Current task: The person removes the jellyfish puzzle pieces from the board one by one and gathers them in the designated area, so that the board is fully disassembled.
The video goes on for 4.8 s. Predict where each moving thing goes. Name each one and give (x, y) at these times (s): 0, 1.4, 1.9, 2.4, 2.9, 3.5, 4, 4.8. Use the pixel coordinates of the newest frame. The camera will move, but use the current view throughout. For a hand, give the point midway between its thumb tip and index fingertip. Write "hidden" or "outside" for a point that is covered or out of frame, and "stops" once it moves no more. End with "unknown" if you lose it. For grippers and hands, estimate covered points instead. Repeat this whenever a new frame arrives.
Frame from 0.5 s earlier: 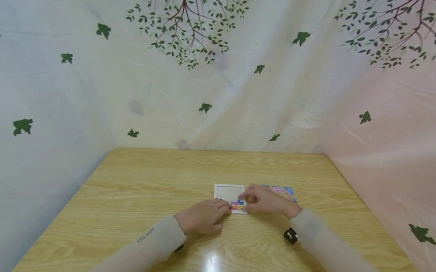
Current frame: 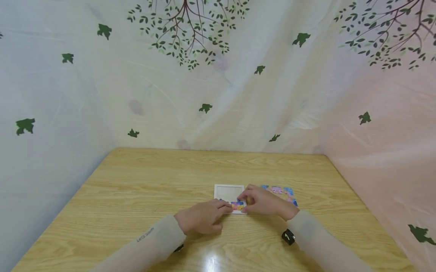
blue and orange corner puzzle piece: (241, 205) (263, 202) (291, 210) (296, 213) stops
right hand: (240, 205) (263, 200) (291, 208) (296, 211) (295, 209) (259, 203) (231, 204) (231, 205)

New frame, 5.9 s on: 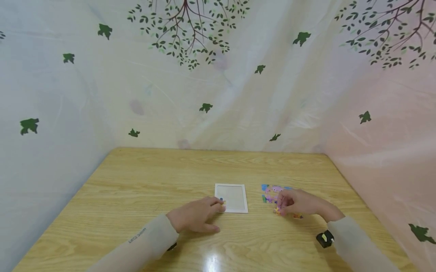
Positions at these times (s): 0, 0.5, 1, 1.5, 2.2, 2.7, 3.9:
yellow and blue corner puzzle piece: (221, 202) (221, 202) (221, 202) (221, 202) (220, 204) (221, 203) (269, 209)
right hand: (280, 210) (280, 209) (251, 201) (225, 201) (223, 203) (223, 202) (270, 207)

